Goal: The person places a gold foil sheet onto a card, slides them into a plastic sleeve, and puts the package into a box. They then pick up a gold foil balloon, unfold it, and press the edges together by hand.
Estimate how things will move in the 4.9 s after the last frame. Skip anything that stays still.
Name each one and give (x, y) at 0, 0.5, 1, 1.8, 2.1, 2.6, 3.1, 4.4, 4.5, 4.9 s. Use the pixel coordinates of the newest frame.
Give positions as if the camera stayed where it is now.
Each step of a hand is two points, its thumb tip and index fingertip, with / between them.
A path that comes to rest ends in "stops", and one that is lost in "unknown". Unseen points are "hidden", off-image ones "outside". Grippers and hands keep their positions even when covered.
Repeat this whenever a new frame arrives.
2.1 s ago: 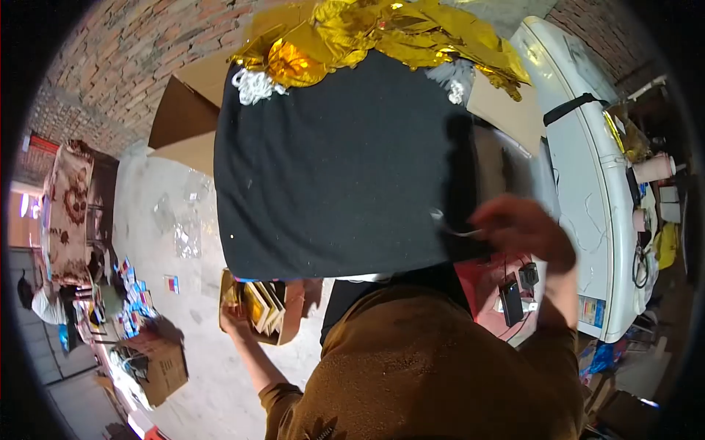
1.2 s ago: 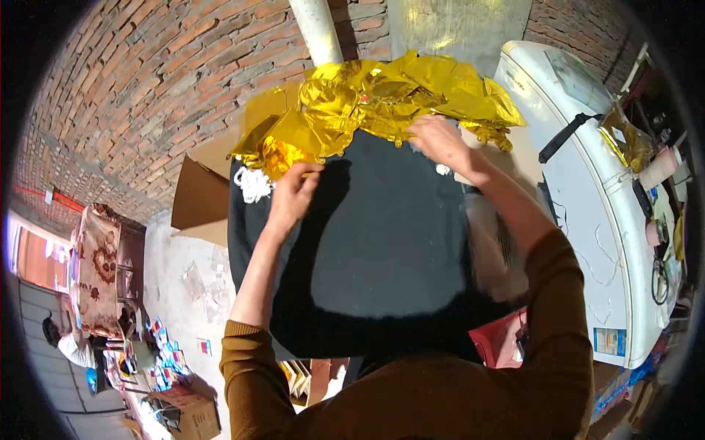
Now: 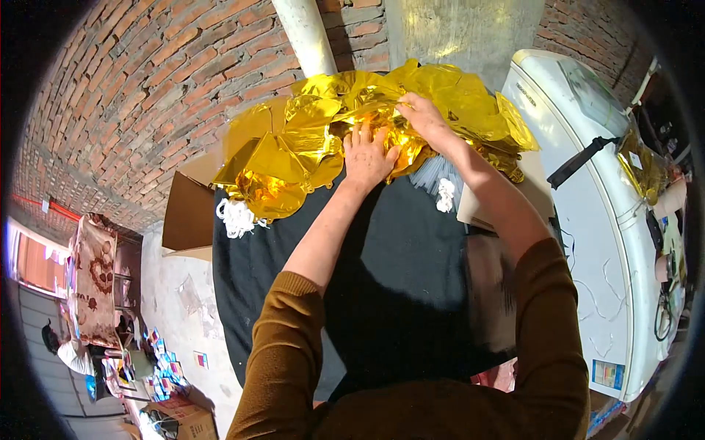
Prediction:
gold foil letter A balloon: (380, 115) (368, 70) (418, 7) (425, 96) (393, 144) (383, 186) (338, 264) (384, 311) (395, 313) (421, 364)
left hand: (399, 149)/(384, 126) (406, 154)/(390, 130) (405, 158)/(388, 133) (391, 162)/(385, 134) (389, 147)/(373, 128) (307, 195)/(357, 192) (301, 292)/(299, 279) (345, 272)/(323, 246) (349, 265)/(326, 235) (454, 392)/(444, 381)
right hand: (393, 106)/(396, 103) (356, 2)/(354, 16) (567, 2)/outside (423, 45)/(428, 50) (400, 87)/(412, 87) (428, 103)/(416, 96) (421, 196)/(428, 195) (436, 227)/(426, 231) (463, 259)/(447, 259) (478, 303)/(464, 284)

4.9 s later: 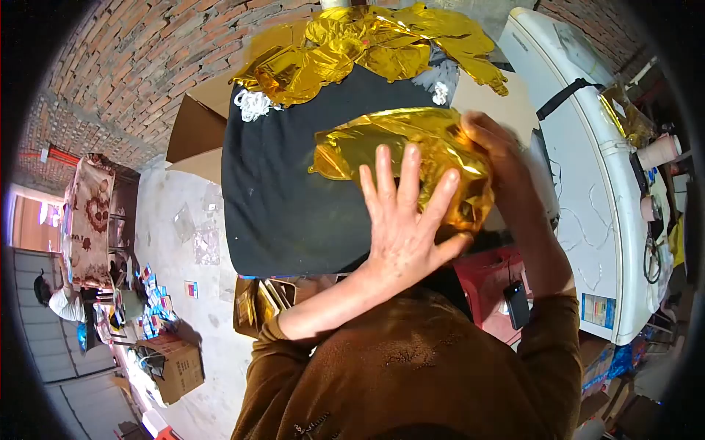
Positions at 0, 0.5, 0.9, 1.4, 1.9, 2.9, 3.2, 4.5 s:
gold foil letter A balloon: (424, 148) (402, 16) (356, 125) (344, 164) (339, 177) (345, 175) (353, 179) (365, 180)
left hand: (455, 229)/(447, 159) (310, 8)/outside (305, 162)/(282, 117) (314, 182)/(289, 161) (298, 191)/(265, 168) (375, 197)/(348, 165) (380, 209)/(359, 170) (359, 171)/(334, 142)
right hand: (467, 123)/(455, 114) (468, 48)/(463, 3) (387, 224)/(390, 190) (376, 256)/(381, 208) (382, 235)/(379, 201) (349, 167)/(332, 144) (352, 136)/(342, 112) (374, 169)/(361, 139)

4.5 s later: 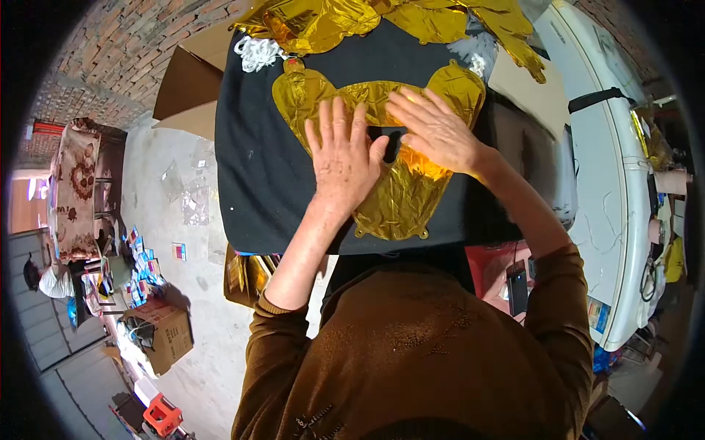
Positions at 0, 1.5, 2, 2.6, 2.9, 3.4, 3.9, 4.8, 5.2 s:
gold foil balloon with red valve: hidden (496, 2) outside outside outside (335, 31) (326, 0) outside outside
crumpled gold foil balloon: hidden (513, 13) (506, 15) (500, 10) outside (428, 51) (489, 6) (508, 19) outside
left hand: (386, 140)/(359, 103) (334, 92)/(316, 66) (335, 93)/(313, 67) (336, 92)/(312, 65) (341, 76)/(309, 38) (315, 23)/(321, 14) (271, 36)/(281, 40) outside outside
right hand: (401, 139)/(390, 103) (502, 32)/(505, 29) (462, 4)/(464, 6) outside unknown

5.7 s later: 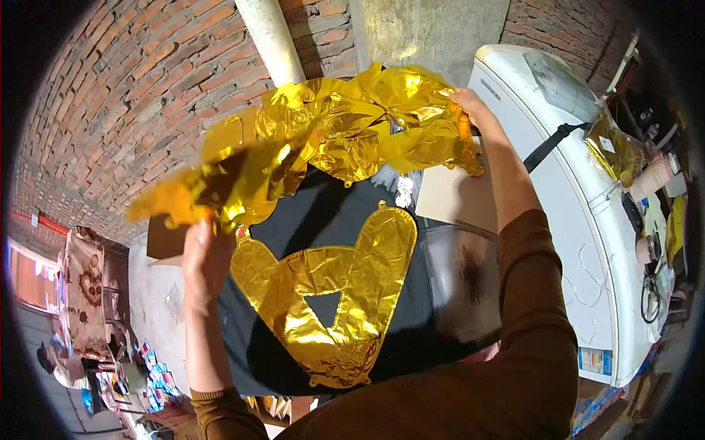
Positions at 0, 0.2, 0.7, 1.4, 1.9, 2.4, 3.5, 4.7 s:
gold foil balloon with red valve: (231, 181) (279, 206) (307, 305) (272, 334) (239, 285) (335, 284) (330, 291) (317, 323)
crumpled gold foil balloon: (430, 121) (430, 120) (405, 129) stops
left hand: (197, 221)/(222, 197) (242, 274)/(250, 256) (290, 360)/(322, 339) (248, 385)/(249, 374) (191, 364)/(225, 355) (370, 358)/(389, 339) (327, 312)/(320, 281) (326, 382)/(321, 378)
right hand: (445, 93)/(442, 97) (447, 89)/(457, 85) (364, 187)/(359, 174) (268, 317)/(211, 285) (265, 228)/(247, 226) (338, 228)/(317, 228) (352, 257)/(334, 248) (342, 386)/(336, 376)

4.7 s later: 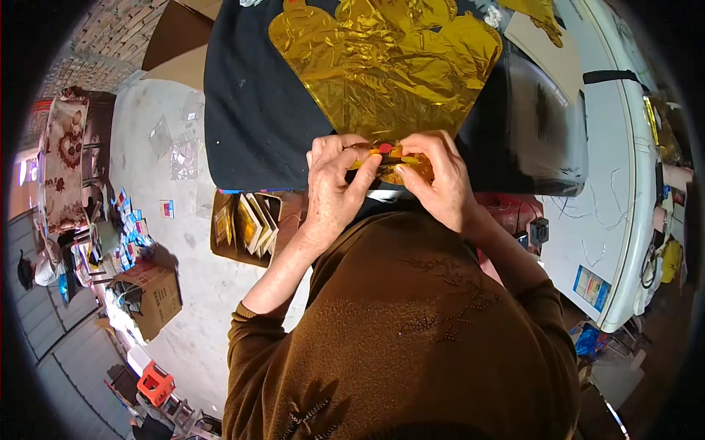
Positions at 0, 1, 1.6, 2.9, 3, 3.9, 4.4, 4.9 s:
gold foil balloon with red valve: (391, 77) (407, 72) (422, 43) (400, 22) (398, 17) (388, 20) stops
left hand: (377, 162)/(371, 156) (396, 176)/(400, 166) (414, 144)/(426, 118) (426, 151)/(424, 118) (427, 150)/(429, 111) (430, 152)/(438, 113) stops
right hand: (400, 169)/(404, 147) (415, 173)/(412, 165) (424, 181)/(420, 170) (393, 95)/(388, 60) (415, 70)/(417, 43) (416, 55)/(412, 33) (377, 66)/(370, 28) (355, 56)/(351, 21)

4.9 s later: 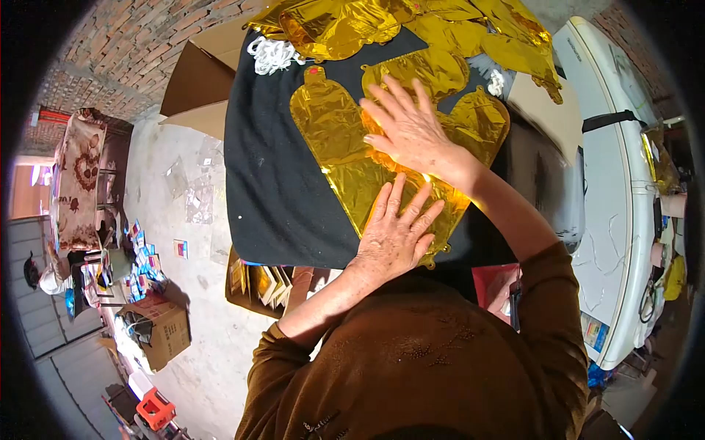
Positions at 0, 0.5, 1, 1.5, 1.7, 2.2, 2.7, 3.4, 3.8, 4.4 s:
left hand: (432, 236)/(442, 202) (413, 238)/(416, 206) (390, 237)/(403, 205) (389, 236)/(403, 201) (390, 236)/(403, 202) (389, 238)/(403, 202) (389, 238)/(403, 202) (395, 243)/(401, 198) (394, 248)/(392, 192) (367, 239)/(364, 202)
right hand: (367, 140)/(363, 102) (300, 160)/(292, 123) (342, 162)/(339, 118) (386, 112)/(382, 81) (361, 171)/(342, 142) (385, 103)/(371, 77) (389, 69)/(386, 41) (365, 58)/(360, 36) (366, 40)/(369, 35) (366, 21)/(378, 14)

